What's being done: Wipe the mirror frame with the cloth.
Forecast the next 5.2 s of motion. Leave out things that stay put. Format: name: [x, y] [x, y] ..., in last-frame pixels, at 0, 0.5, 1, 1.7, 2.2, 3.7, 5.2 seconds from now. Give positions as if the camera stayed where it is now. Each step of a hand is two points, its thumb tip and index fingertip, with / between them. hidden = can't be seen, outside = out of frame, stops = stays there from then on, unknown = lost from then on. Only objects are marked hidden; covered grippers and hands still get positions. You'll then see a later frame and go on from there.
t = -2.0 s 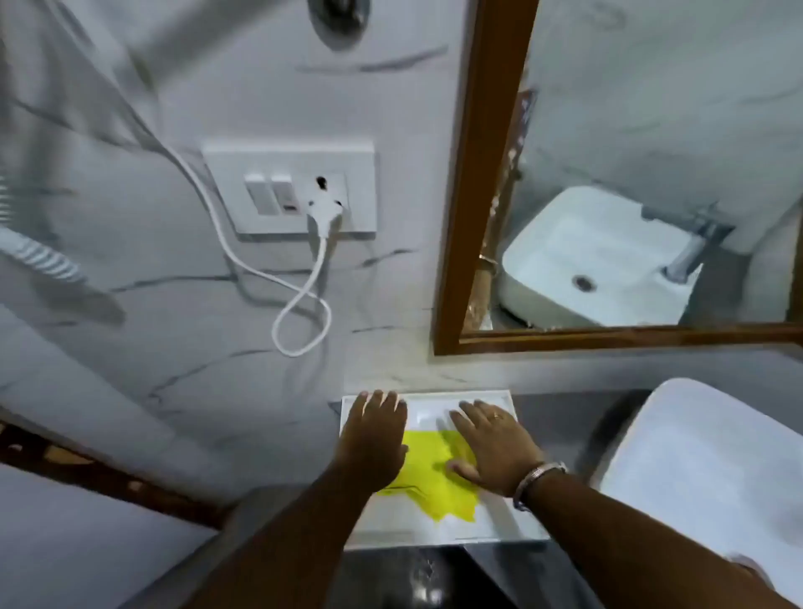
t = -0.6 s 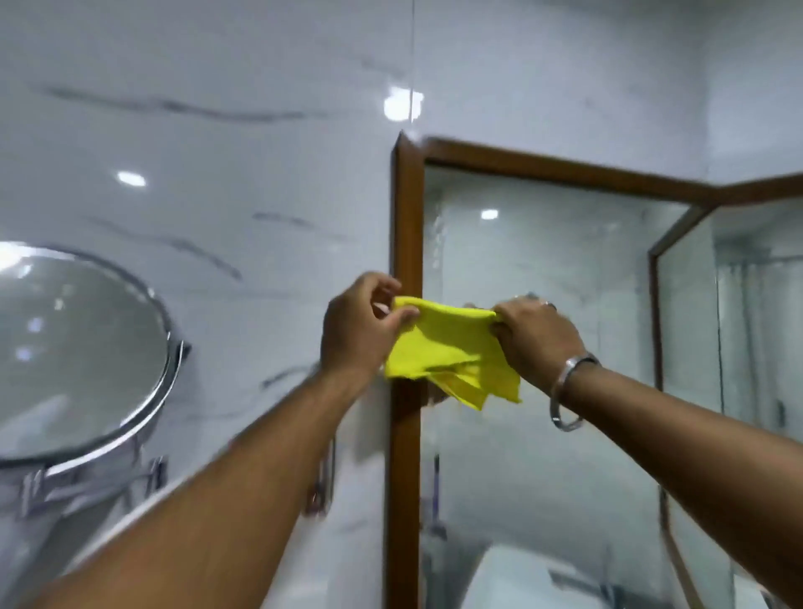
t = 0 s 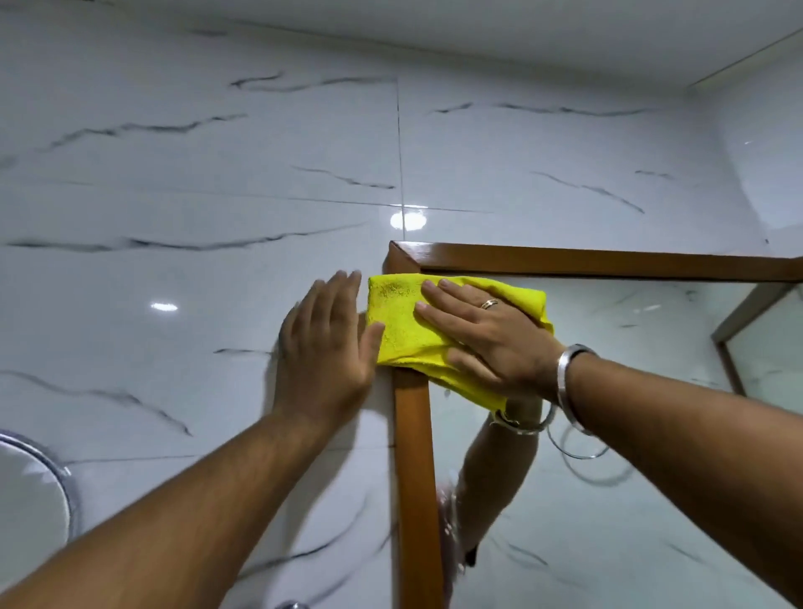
yellow cloth: [452, 333] [461, 304] [479, 474] [494, 475] [486, 562] outside outside
left hand: [378, 321]/[348, 280] [380, 374]/[351, 310] [380, 380]/[349, 317] [377, 383]/[349, 319] [376, 385]/[351, 321] [368, 495]/[342, 419] outside
right hand: [441, 355]/[420, 302] [449, 317]/[432, 269] [472, 480]/[454, 424] [495, 467]/[466, 418] [471, 578]/[446, 516] outside outside

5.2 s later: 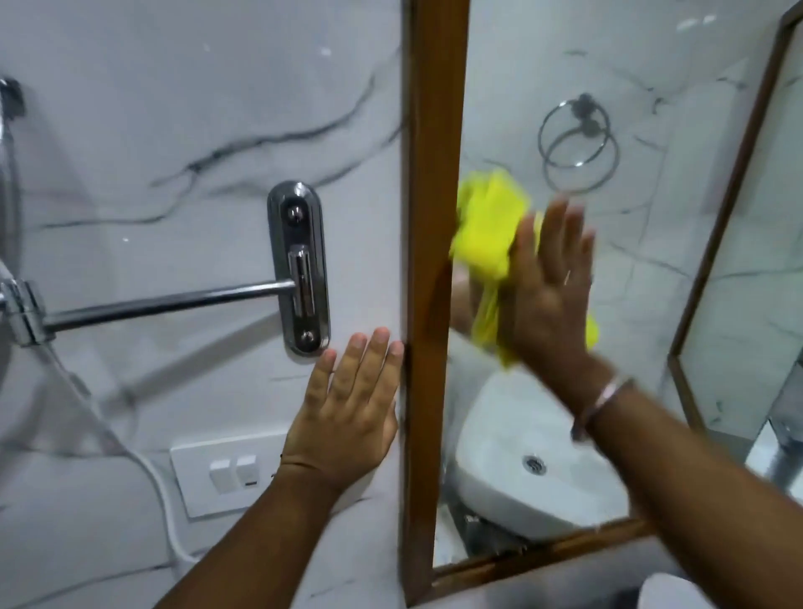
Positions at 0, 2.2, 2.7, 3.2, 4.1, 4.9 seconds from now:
yellow cloth: [508, 257] [617, 514] [618, 513] [500, 547] outside outside
left hand: [382, 390]/[390, 335] [389, 389]/[391, 340] [387, 390]/[389, 341] [385, 390]/[393, 341] [366, 50]/outside [359, 45]/outside
right hand: [502, 260]/[536, 201] [614, 505]/[636, 513] [602, 493]/[624, 492] [448, 564]/[493, 521] outside outside

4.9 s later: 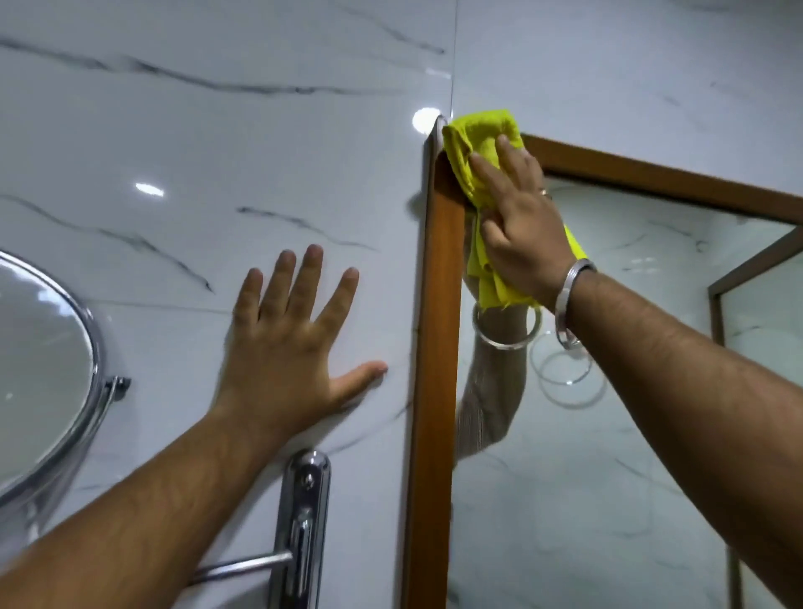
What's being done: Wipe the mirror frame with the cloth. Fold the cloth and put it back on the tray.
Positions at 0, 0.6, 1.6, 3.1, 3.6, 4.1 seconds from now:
yellow cloth: [499, 207] outside outside outside outside outside
left hand: [377, 363]/[341, 273] outside outside outside unknown
right hand: [489, 222]/[477, 158] outside outside outside unknown

